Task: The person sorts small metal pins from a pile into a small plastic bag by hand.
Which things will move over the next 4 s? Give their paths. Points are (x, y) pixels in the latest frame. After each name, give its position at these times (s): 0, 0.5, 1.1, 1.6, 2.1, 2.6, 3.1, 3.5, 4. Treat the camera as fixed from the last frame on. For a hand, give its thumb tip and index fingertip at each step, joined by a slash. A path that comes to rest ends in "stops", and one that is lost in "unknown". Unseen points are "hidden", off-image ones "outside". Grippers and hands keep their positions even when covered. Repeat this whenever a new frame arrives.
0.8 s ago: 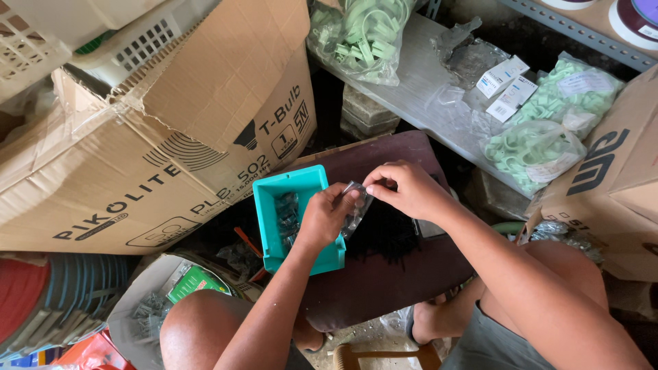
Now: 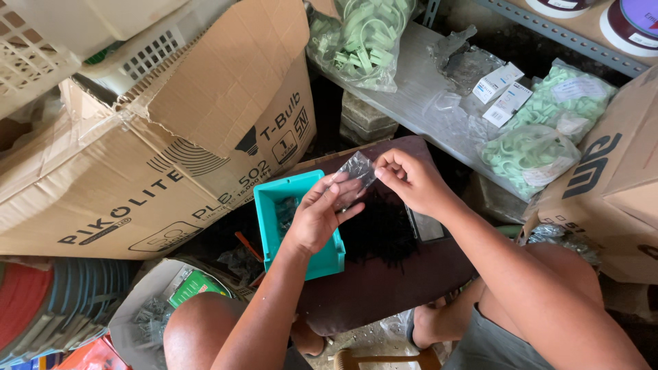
small black metal pin: hidden hidden hidden hidden hidden hidden hidden (392, 158) (382, 166)
left hand: (337, 185)/(346, 174) (338, 179)/(352, 171) (327, 176)/(338, 171) (324, 175)/(337, 169) (322, 174)/(333, 169) (323, 172)/(333, 171) (325, 169)/(333, 169) (326, 170)/(335, 171) (331, 173)/(339, 174)
right hand: (378, 173)/(377, 171) (371, 190)/(367, 184) (394, 159)/(382, 163) (365, 234)/(360, 221) (370, 222)/(368, 222) (369, 226)/(370, 225) (370, 188)/(368, 184) (386, 166)/(387, 159) (388, 164)/(387, 153)

